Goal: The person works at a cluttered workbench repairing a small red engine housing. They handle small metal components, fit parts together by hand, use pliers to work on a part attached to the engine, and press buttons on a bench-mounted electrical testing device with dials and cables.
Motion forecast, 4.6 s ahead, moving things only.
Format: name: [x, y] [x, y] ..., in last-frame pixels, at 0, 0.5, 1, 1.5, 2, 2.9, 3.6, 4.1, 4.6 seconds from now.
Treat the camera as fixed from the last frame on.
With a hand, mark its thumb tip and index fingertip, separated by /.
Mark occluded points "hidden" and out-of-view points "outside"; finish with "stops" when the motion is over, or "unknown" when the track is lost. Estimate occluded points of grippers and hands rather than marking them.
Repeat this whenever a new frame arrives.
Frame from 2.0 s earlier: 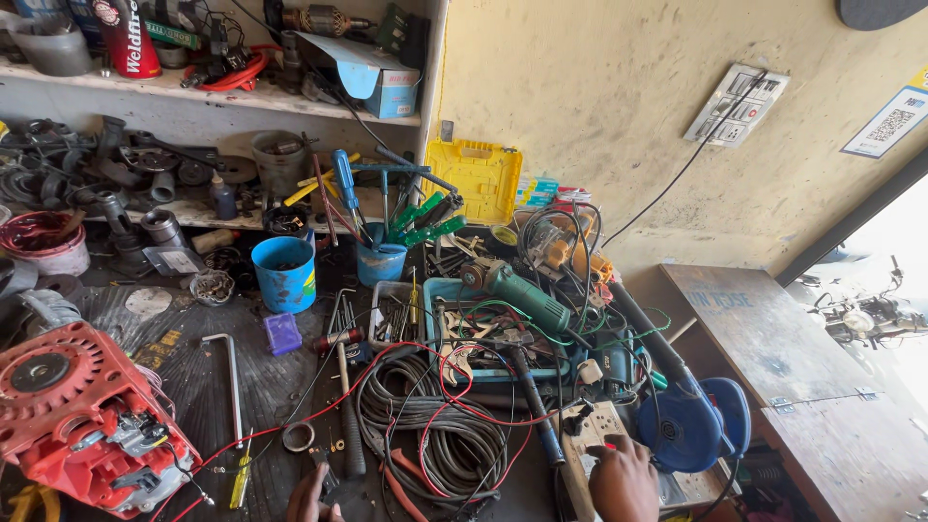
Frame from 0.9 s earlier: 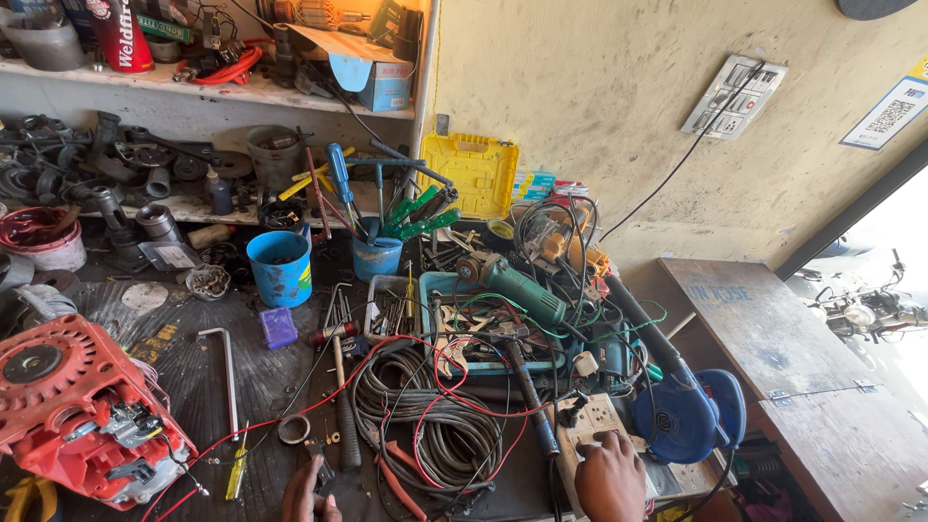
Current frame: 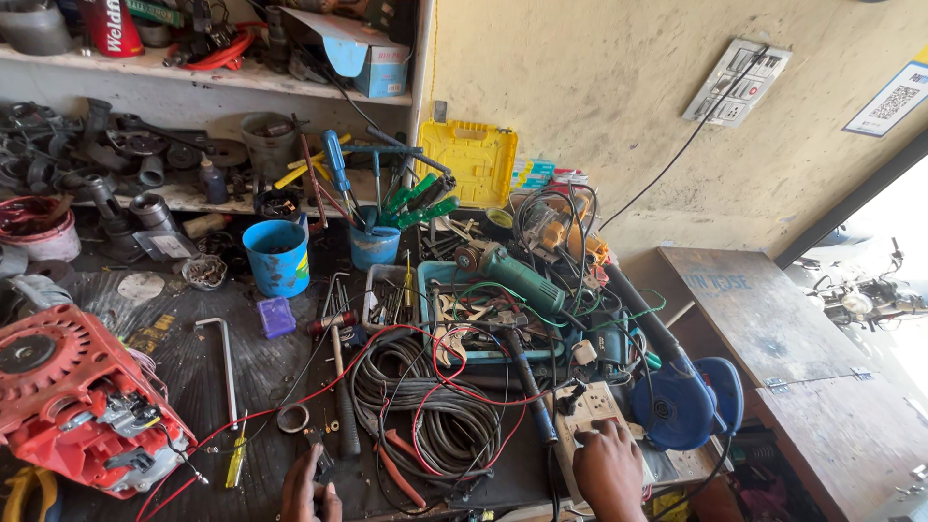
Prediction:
white power strip: [593, 425] [593, 425] [593, 425] [593, 425] [593, 425] [593, 425] [582, 448] [595, 456] [595, 439]
black electrical plug: [566, 405] [566, 405] [566, 405] [566, 405] [566, 405] [566, 405] [568, 403] [571, 405] [585, 370]
left hand: [328, 481]/[314, 439] [328, 481]/[313, 439] [328, 488]/[312, 447] [335, 463]/[328, 421] [333, 463]/[327, 423] [329, 494]/[319, 456] [334, 491]/[324, 451] [334, 488]/[323, 453] [334, 483]/[326, 449]
right hand: [583, 450]/[579, 434] [581, 449]/[580, 435] [584, 452]/[582, 439] [578, 474]/[585, 449] [579, 472]/[584, 449] [579, 451]/[589, 433] [561, 399]/[586, 404] [567, 404]/[593, 416] [578, 389]/[587, 387]

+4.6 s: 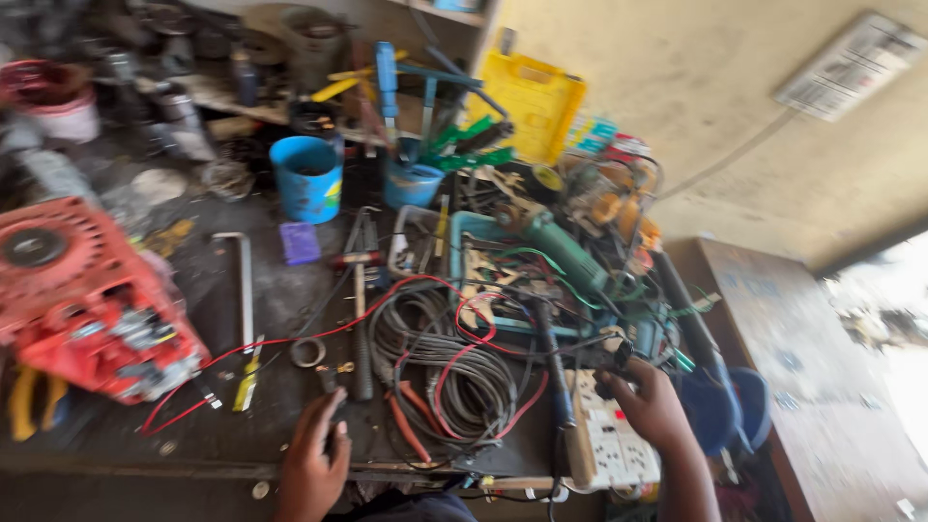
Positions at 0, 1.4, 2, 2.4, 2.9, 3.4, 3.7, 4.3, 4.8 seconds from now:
left hand: [342, 424]/[337, 390] [209, 458]/[221, 399] [251, 439]/[279, 414] [247, 425]/[264, 412] [245, 429]/[257, 408] [256, 451]/[264, 431] [230, 438]/[248, 411] [243, 459]/[259, 413] [229, 426]/[245, 424]
right hand: [603, 377]/[611, 376] [210, 413]/[225, 405] [231, 432]/[241, 425] [272, 424]/[268, 428] [274, 409]/[275, 407] [220, 423]/[205, 385] [217, 406]/[224, 385] [236, 426]/[242, 411] [247, 430]/[254, 415]

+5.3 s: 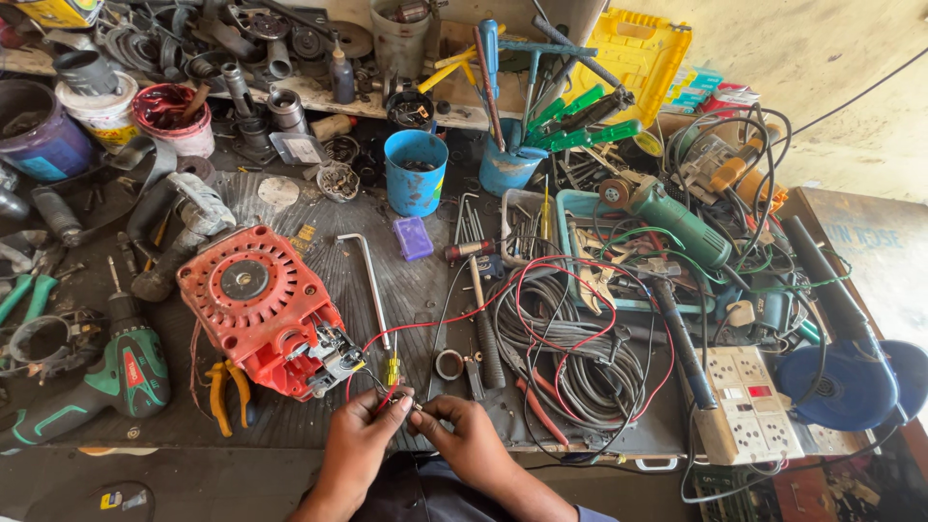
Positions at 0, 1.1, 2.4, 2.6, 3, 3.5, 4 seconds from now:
yellow-handled long-nose pliers: [225, 377] [225, 377] [167, 425] [197, 482] [257, 441] stops
left hand: [403, 402]/[408, 394] [415, 461]/[418, 446] [178, 448]/[176, 413] [236, 480]/[223, 430] [248, 481]/[243, 407] [258, 474]/[250, 404] [277, 465]/[259, 412]
right hand: [415, 420]/[417, 428] [338, 377]/[339, 344] [349, 373]/[334, 367] [343, 381]/[340, 367] [319, 385]/[340, 355] [307, 390]/[338, 352] [304, 377]/[350, 349]

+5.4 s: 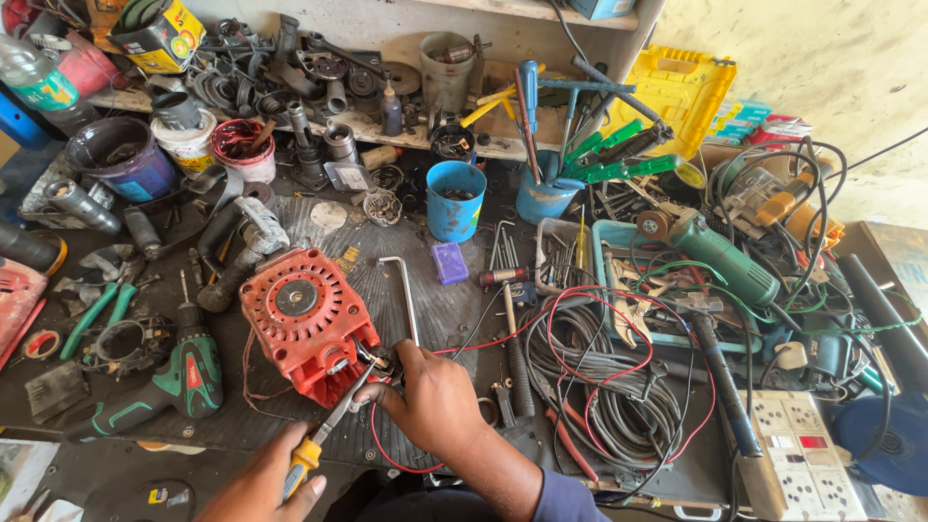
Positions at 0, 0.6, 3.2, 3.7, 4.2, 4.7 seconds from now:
yellow-handled long-nose pliers: [310, 447] [305, 444] hidden hidden hidden [339, 475]
black and white switch assembly: [384, 365] [385, 367] [460, 297] stops
black switch assembly with yellow capacitor: hidden hidden outside outside [465, 307] [419, 388]
small dark grey rectangular part: hidden hidden outside outside [509, 255] [472, 348]
right hand: [356, 394]/[403, 363] [354, 397]/[403, 366] outside outside [492, 281]/[471, 274] [473, 364]/[444, 353]

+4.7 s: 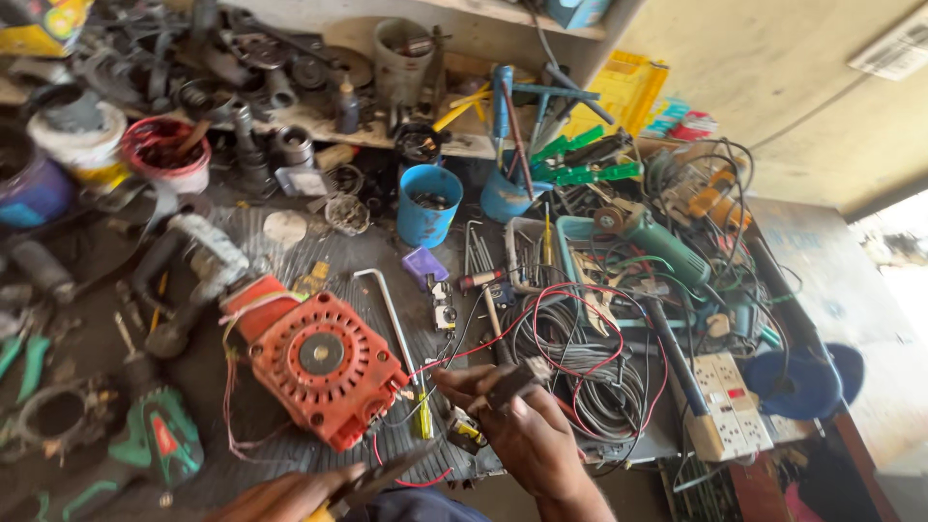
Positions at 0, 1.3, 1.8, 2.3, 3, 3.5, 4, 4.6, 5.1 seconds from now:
yellow-handled long-nose pliers: [341, 500] [441, 508] [440, 512] [436, 511] [441, 510] [445, 503] [423, 508] [427, 521] outside
black switch assembly with yellow capacitor: [467, 428] [517, 447] [517, 447] [517, 447] [517, 447] [517, 447] [517, 447] [487, 469] [485, 479]
small dark grey rectangular part: [513, 383] [516, 455] [501, 457] [503, 452] [500, 457] [524, 421] [486, 374] [444, 344] [408, 319]
left hand: [335, 515]/[344, 475] outside/[441, 471] outside/[428, 482] outside/[436, 469] outside/[440, 473] [451, 516]/[441, 460] outside/[426, 472] outside/[429, 482] outside/[420, 492]
right hand: [520, 400]/[484, 389] [505, 488]/[509, 457] [478, 478]/[503, 453] [475, 481]/[497, 453] [472, 474]/[505, 457] [503, 433]/[515, 422] [492, 391]/[488, 364] [457, 325]/[459, 296] [469, 515]/[422, 441]

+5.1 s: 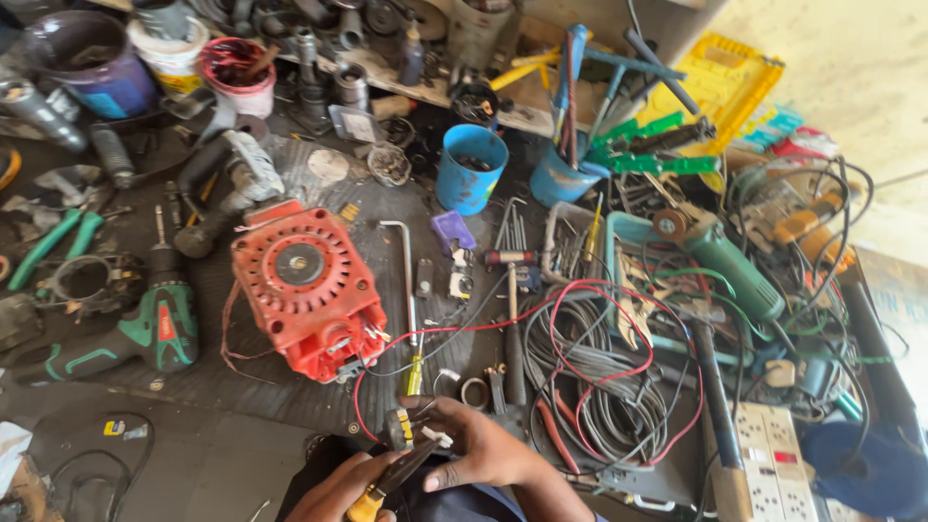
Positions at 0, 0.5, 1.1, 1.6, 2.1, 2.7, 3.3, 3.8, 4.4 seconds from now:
yellow-handled long-nose pliers: [374, 494] [338, 504] [280, 481] [278, 475] [268, 470] [241, 479] [286, 453] [290, 462] [324, 470]
black switch assembly with yellow capacitor: [407, 428] [479, 423] [435, 385] [399, 357] [364, 345] [343, 347] [417, 328] [464, 308] hidden
left hand: [383, 513]/[393, 458] [356, 512]/[374, 464] [290, 498]/[289, 445] [294, 499]/[288, 443] [274, 493]/[276, 444] [241, 502]/[260, 448] [297, 478]/[297, 423] [311, 473]/[289, 411] [326, 498]/[325, 436]
right hand: [426, 490]/[402, 403] [470, 454]/[462, 401] [433, 383]/[424, 368] [370, 380]/[397, 331] [340, 365]/[392, 338] [350, 361]/[386, 351] [378, 368]/[401, 343] [378, 369]/[384, 369] [373, 342]/[375, 363]

